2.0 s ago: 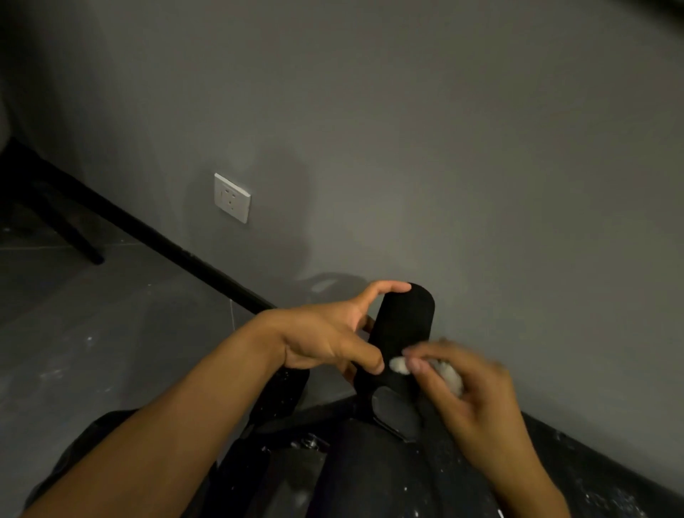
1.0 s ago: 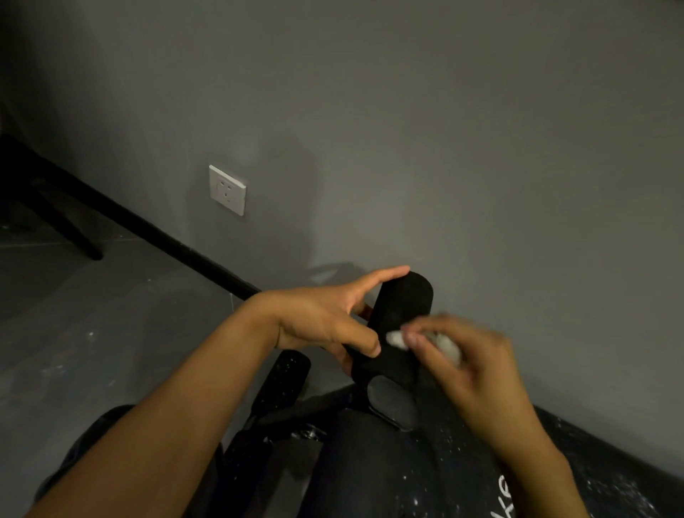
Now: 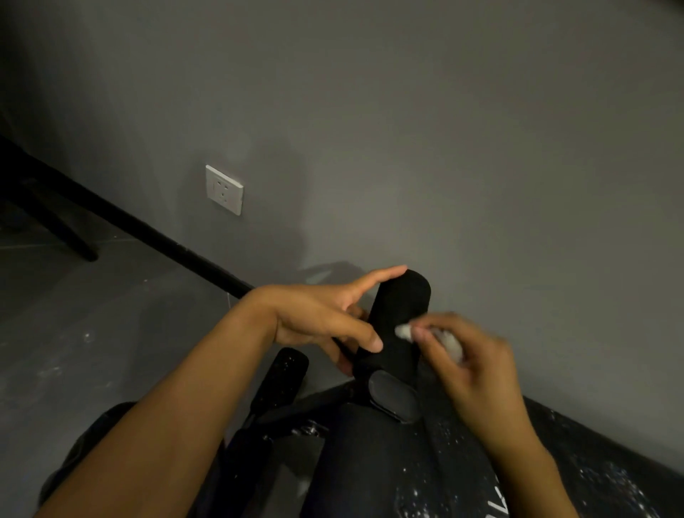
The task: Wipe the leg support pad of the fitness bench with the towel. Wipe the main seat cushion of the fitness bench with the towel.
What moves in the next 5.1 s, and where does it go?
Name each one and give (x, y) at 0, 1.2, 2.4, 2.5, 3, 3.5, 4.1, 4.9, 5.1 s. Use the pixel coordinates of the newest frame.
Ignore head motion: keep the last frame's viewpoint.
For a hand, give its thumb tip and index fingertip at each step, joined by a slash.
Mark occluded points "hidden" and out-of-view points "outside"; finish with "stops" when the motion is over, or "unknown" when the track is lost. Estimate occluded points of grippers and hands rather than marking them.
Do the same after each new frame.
small white towel: (445, 342) (422, 307) (465, 420) (476, 432) (440, 413) outside outside hidden hidden
left hand: (377, 352)/(409, 270) (368, 366)/(410, 274) (369, 364)/(410, 284) (370, 363)/(410, 284) (368, 360)/(405, 299) (399, 503)/(425, 447) outside outside outside
right hand: (415, 337)/(407, 328) (398, 304)/(392, 301) (444, 395)/(424, 390) (445, 407)/(427, 395) (412, 400)/(406, 393) outside outside/(403, 516) outside outside/(370, 506)

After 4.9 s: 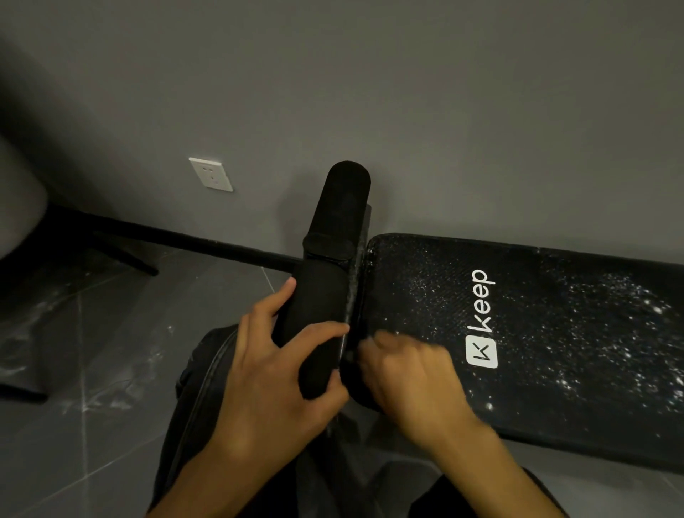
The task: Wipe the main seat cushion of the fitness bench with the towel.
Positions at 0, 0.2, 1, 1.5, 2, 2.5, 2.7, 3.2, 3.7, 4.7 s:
small white towel: hidden hidden (363, 380) (373, 387) (381, 356) (395, 324) (386, 359) (368, 335) hidden hidden
left hand: (341, 379)/(349, 328) (339, 379)/(349, 327) (337, 386)/(346, 332) (337, 389)/(344, 332) (345, 383)/(347, 333) (373, 341)/(372, 299) (372, 342)/(375, 299) (347, 341)/(366, 298) (347, 343)/(368, 295) (349, 342)/(374, 300)
right hand: (368, 373)/(374, 368) (362, 362)/(356, 346) (368, 387)/(363, 381) (373, 390)/(374, 389) (383, 354)/(392, 364) (396, 347)/(396, 322) (367, 407)/(383, 368) (367, 378)/(371, 340) (374, 326)/(372, 307) (384, 240)/(384, 237)

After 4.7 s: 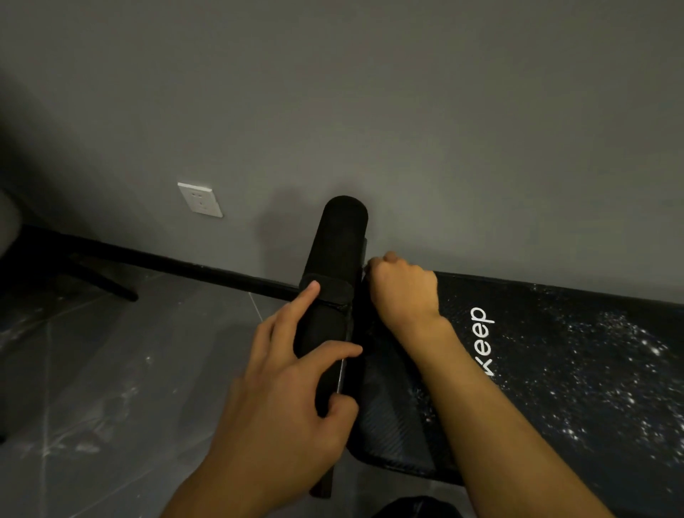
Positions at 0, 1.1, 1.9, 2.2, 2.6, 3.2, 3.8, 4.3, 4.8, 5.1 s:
small white towel: hidden (376, 412) (409, 411) (410, 380) (401, 366) (388, 343) (383, 322) (379, 283) (379, 314) (383, 389)
left hand: (350, 401)/(376, 351) (348, 399)/(362, 354) (378, 406)/(381, 359) (376, 405)/(387, 359) (376, 406)/(389, 357) (373, 404)/(374, 354) (386, 391)/(379, 336) (387, 388)/(377, 333) (386, 391)/(377, 336) (373, 381)/(379, 355)
right hand: (380, 275)/(380, 272) (383, 437)/(381, 414) (403, 433)/(405, 411) (408, 400)/(415, 385) (401, 376)/(406, 367) (385, 354)/(385, 334) (383, 325)/(384, 320) (386, 282)/(385, 279) (385, 311)/(379, 305) (381, 399)/(379, 371)

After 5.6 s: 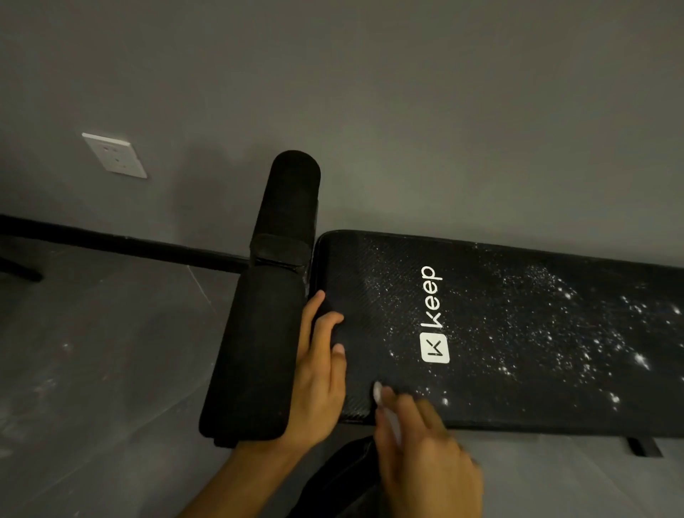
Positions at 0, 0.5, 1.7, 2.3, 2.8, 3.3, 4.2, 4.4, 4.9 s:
small white towel: (385, 406) (391, 350) (371, 287) (363, 240) (350, 247) (365, 333) (434, 386) (418, 402) (437, 371)
left hand: (333, 342)/(337, 317) (347, 349)/(357, 315) (355, 330)/(355, 291) (354, 326)/(357, 293) (355, 325)/(360, 293) (349, 334)/(359, 298) (383, 361)/(390, 331) stops
right hand: (360, 423)/(369, 407) (384, 351)/(386, 334) (376, 286)/(375, 276) (364, 245)/(366, 236) (355, 251)/(352, 239) (364, 342)/(360, 315) (418, 406)/(427, 382) (402, 431)/(409, 393) (428, 383)/(434, 366)

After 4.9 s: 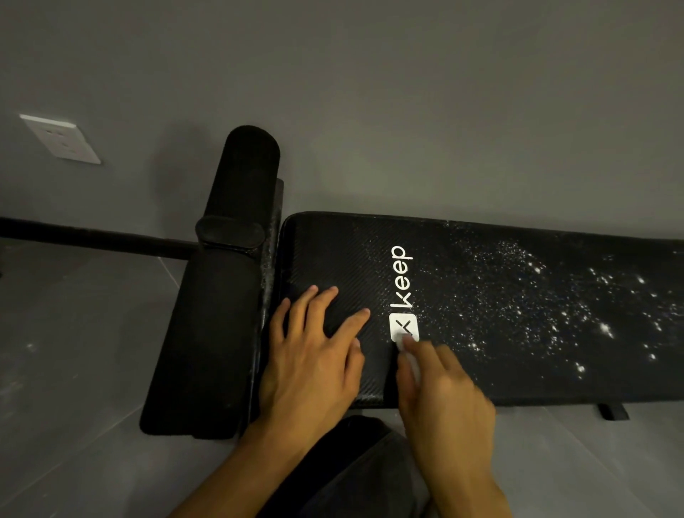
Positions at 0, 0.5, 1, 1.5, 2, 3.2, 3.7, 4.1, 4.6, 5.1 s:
small white towel: (406, 350) (374, 306) (369, 320) (365, 279) (365, 224) (390, 368) (422, 351) (410, 353) (412, 338) (406, 327)
left hand: (350, 343)/(358, 312) (349, 342)/(353, 309) (350, 340)/(350, 301) (351, 342)/(345, 297) (354, 343)/(346, 298) (354, 340)/(357, 310) (379, 334)/(380, 301) stops
right hand: (397, 363)/(403, 346) (369, 325)/(373, 306) (365, 330)/(361, 307) (371, 282)/(368, 265) (368, 227)/(373, 220) (385, 386)/(384, 359) (415, 367)/(419, 343) (417, 379)/(414, 346) (404, 367)/(400, 344) (404, 350)/(398, 329)

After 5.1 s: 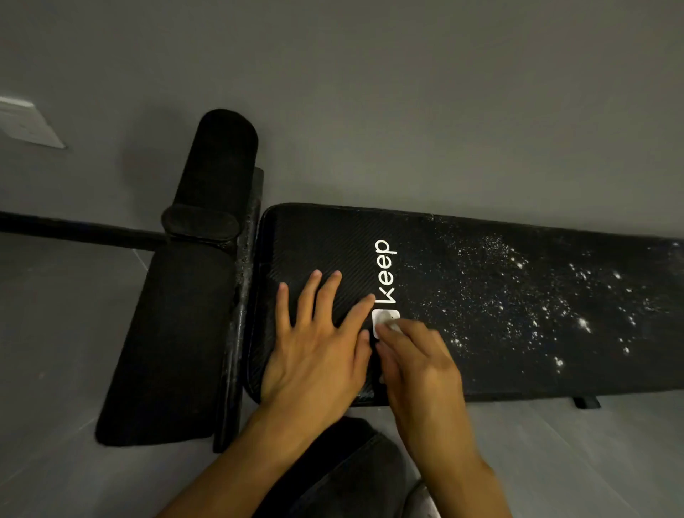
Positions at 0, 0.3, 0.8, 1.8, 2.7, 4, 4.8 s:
small white towel: (389, 324) (391, 269) (380, 252) (352, 229) (397, 337) (427, 322) (417, 287)
left hand: (361, 331)/(362, 298) (362, 333)/(360, 296) (364, 335)/(361, 295) (363, 334)/(344, 296) (350, 337)/(355, 308) (399, 335)/(396, 297) (397, 305)/(392, 270)
right hand: (386, 347)/(381, 325) (391, 291)/(389, 275) (381, 278)/(375, 256) (358, 240)/(349, 224) (393, 365)/(391, 338) (426, 349)/(422, 325) (414, 314)/(414, 289)

